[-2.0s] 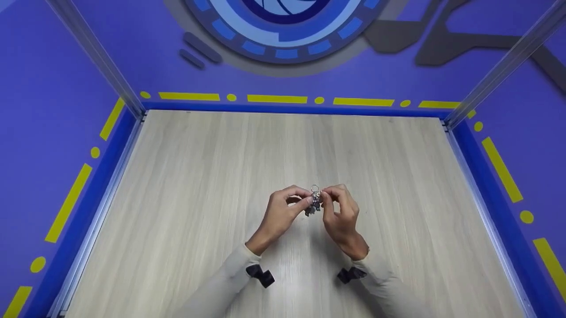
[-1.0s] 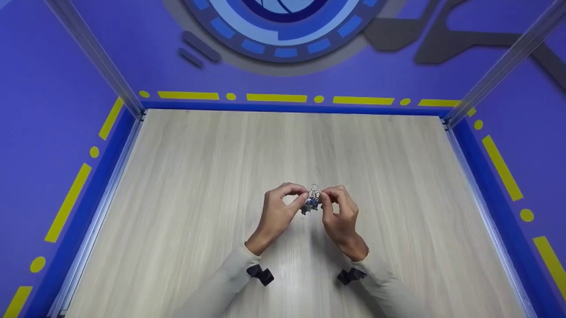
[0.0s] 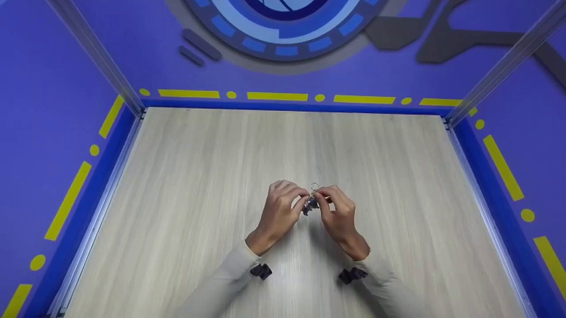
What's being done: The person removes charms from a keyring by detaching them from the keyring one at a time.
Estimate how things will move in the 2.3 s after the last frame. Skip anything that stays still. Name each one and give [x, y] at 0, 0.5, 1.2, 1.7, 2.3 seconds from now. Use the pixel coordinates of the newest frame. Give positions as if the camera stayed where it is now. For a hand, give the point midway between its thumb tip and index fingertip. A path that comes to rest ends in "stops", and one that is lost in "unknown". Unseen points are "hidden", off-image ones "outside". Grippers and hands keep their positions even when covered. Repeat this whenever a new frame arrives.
blue elephant charm: [314, 202] [325, 206] stops
right hand: [319, 197] [330, 200] [334, 199] [333, 189] [328, 188]

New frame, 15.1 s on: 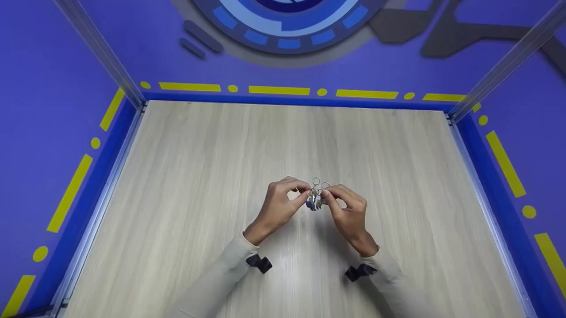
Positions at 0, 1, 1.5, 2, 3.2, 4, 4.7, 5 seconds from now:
left hand: [314, 194] [322, 200] [321, 200] [316, 194] [317, 196] [322, 202] stops

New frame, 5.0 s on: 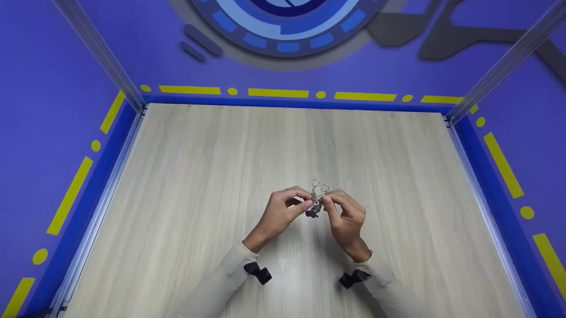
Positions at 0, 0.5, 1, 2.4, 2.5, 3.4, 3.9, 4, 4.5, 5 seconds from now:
metal keyring with dark charm: [313, 208] [311, 207] [313, 209] [310, 207] [310, 206] [306, 204] [301, 199] [301, 199] stops
light blue and green charm: [317, 208] [320, 208] [318, 209] [319, 209] [319, 209] [325, 207] [333, 209] [335, 211] [335, 208] [336, 201]
left hand: [317, 204] [316, 201] [318, 203] [315, 200] [315, 200] [311, 200] [304, 196] [303, 195] stops
right hand: [326, 201] [326, 204] [325, 203] [327, 203] [327, 203] [332, 202] [341, 205] [342, 204] [344, 194] [344, 188]

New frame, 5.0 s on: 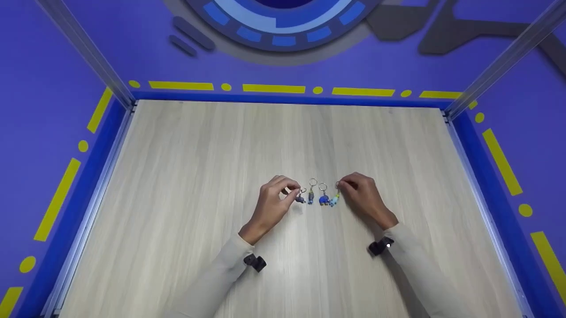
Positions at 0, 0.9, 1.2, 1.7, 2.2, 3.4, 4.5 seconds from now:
right hand: [342, 186] [319, 190] [309, 197] [304, 200] [306, 200] [313, 197] [317, 196]

